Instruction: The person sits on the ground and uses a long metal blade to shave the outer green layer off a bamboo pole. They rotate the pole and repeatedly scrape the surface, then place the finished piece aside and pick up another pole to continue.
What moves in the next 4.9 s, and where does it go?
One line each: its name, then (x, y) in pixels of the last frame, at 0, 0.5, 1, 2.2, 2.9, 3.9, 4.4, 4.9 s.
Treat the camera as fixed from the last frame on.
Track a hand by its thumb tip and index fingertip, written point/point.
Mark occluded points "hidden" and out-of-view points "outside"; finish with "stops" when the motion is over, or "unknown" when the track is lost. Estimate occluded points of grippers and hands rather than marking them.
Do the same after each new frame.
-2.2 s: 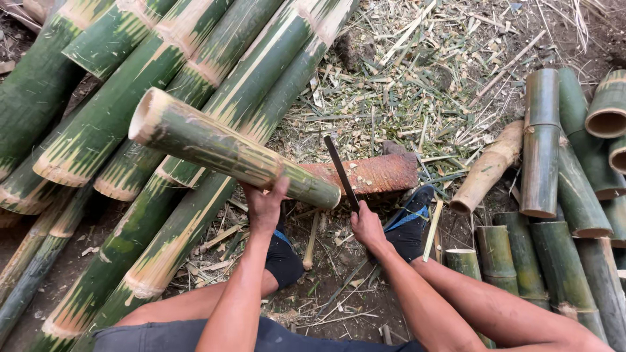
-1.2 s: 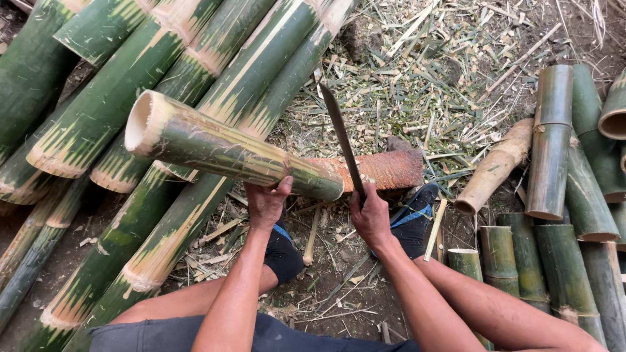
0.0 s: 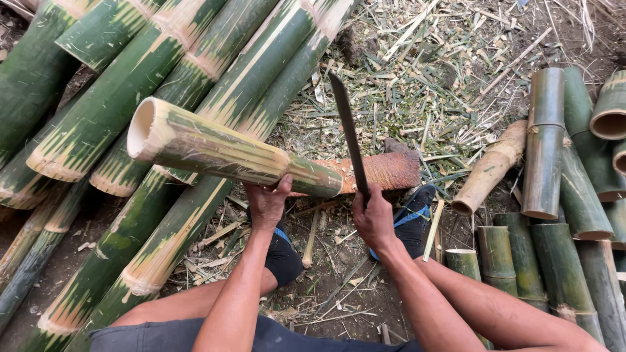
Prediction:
machete with blue handle: (350, 139) (346, 144) (350, 139) (348, 165) (344, 145) (346, 149) (345, 163) (349, 162)
left hand: (288, 179)/(256, 160) (286, 181)/(263, 164) (288, 186)/(268, 166) (289, 169)/(245, 152) (296, 177)/(257, 158) (298, 180)/(262, 156) (294, 173)/(257, 155) (295, 174)/(257, 152)

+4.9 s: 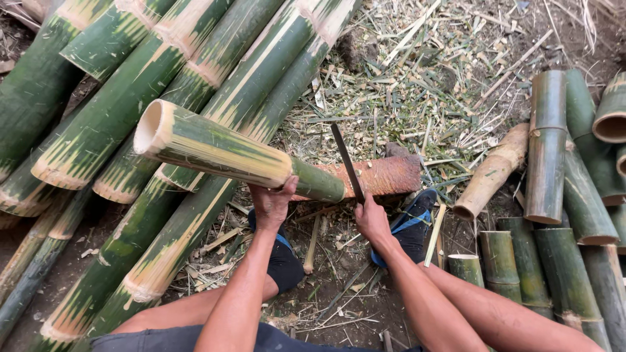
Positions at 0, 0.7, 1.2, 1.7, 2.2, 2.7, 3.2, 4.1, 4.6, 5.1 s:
machete with blue handle: (348, 166) (349, 147) (346, 182) (337, 166) (343, 173) (342, 171) (338, 167) (347, 171) stops
left hand: (294, 179)/(257, 158) (293, 186)/(272, 160) (283, 177)/(247, 160) (290, 180)/(270, 162) (300, 181)/(274, 163) (297, 182)/(270, 166) (297, 187)/(281, 170) (292, 181)/(263, 165) (295, 182)/(271, 164) (292, 193)/(278, 169)
right hand: (358, 199)/(363, 189) (362, 195)/(368, 195) (355, 218)/(362, 215) (351, 200)/(356, 198) (355, 205)/(361, 200) (355, 204)/(359, 190) (356, 203)/(360, 195) (359, 211)/(365, 209) (357, 199)/(363, 192) (359, 203)/(365, 197)

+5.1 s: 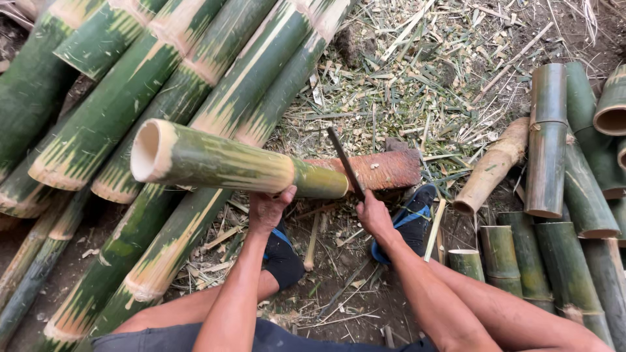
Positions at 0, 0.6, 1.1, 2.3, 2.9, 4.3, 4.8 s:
green bamboo tube with shaved pale streaks: (239, 167) (228, 166) (232, 164) (230, 158) (257, 157) outside outside
machete with blue handle: (346, 166) (352, 134) (342, 141) (345, 158) (352, 177) (415, 209) (415, 209)
left hand: (291, 193)/(276, 169) (285, 180)/(258, 164) (290, 184)/(274, 166) (285, 177)/(255, 158) (280, 177)/(277, 152) (504, 251)/(498, 230) (504, 251)/(495, 234)
right hand: (359, 201)/(364, 195) (360, 191)/(368, 189) (358, 192)/(361, 193) (358, 203)/(365, 200) (362, 214)/(368, 212) (578, 272)/(570, 272) (592, 232)/(618, 229)

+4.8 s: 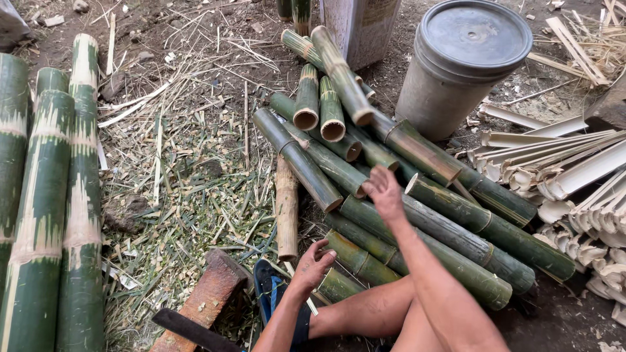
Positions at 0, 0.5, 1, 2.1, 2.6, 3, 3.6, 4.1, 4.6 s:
green bamboo tube with shaved pale streaks: (342, 75) (240, 98) stops
machete with blue handle: (199, 333) (199, 333) (199, 333) (199, 333) (199, 333) (199, 333) (218, 318) (216, 310) outside
gray-green bamboo tube: (297, 159) (297, 159) (295, 150) (286, 166) (265, 216) (209, 268) outside outside outside
left hand: (334, 254)/(327, 240) (321, 269)/(317, 256) (303, 270)/(298, 258) (300, 245)/(294, 240) (266, 250)/(258, 249) outside/(122, 342) outside outside outside
right hand: (365, 186)/(379, 166) (334, 203)/(334, 207) (321, 180)/(328, 179) (314, 209)/(310, 213) (304, 240)/(302, 252) (208, 253)/(197, 262) (215, 322)/(227, 304) (234, 344)/(246, 333) outside

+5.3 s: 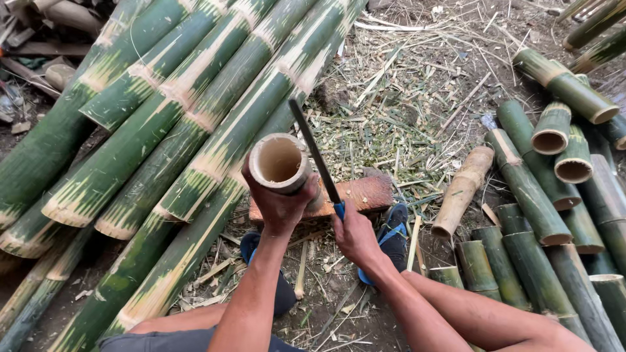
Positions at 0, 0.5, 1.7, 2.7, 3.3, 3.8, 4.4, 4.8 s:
machete with blue handle: (317, 159) (337, 196) (333, 191) (320, 211) (320, 187) (284, 170) (284, 174) (331, 204)
gray-green bamboo tube: (288, 173) (280, 183) (272, 185) (265, 183) (259, 182) (261, 185) (259, 179) (250, 173)
left hand: (315, 178)/(259, 149) (298, 192)/(257, 158) (291, 199)/(255, 170) (266, 193)/(220, 155) (267, 186)/(219, 156) (264, 182)/(208, 158) (268, 174)/(209, 159) (237, 178)/(172, 157)
right hand: (335, 219)/(344, 211) (348, 231)/(358, 226) (350, 242)/(358, 234) (321, 222)/(324, 229) (339, 222)/(341, 241) (317, 226)/(319, 230) (311, 238)/(315, 251) (341, 238)/(345, 256)

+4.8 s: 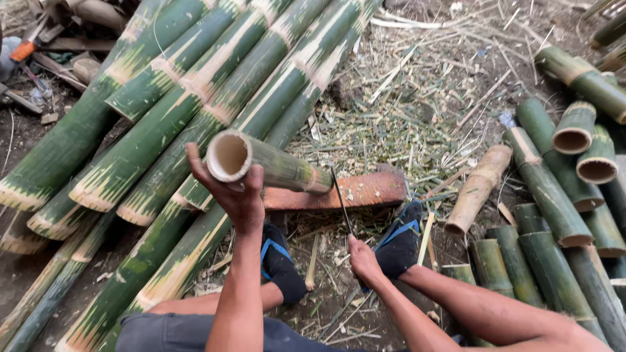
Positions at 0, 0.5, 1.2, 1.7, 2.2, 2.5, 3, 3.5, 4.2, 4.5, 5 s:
machete with blue handle: (342, 203) (328, 202) (348, 194) (351, 196) (327, 181) (331, 181) (329, 180) (339, 194) (287, 176) (305, 178) (305, 173)
gray-green bamboo tube: (269, 166) (281, 173) (288, 178) (285, 173) (278, 173) (275, 175) (273, 173) (272, 175) (270, 171) (273, 182) (271, 173)
left hand: (257, 170)/(196, 149) (283, 182)/(232, 150) (276, 196)/(242, 151) (264, 192)/(241, 142) (268, 192)/(227, 148) (265, 192)/(235, 148) (262, 188)/(228, 151) (254, 186)/(214, 157) (252, 192)/(218, 147) (251, 187)/(216, 150) (255, 184)/(216, 153)
right hand: (352, 237)/(355, 256) (337, 228)/(339, 240) (354, 220)/(354, 235) (362, 226)/(367, 247) (347, 228)/(349, 237) (346, 221)/(345, 233) (338, 217)/(339, 233) (345, 222)/(344, 245) (329, 230)/(333, 242) (333, 225)/(334, 233) (329, 229)/(332, 237)

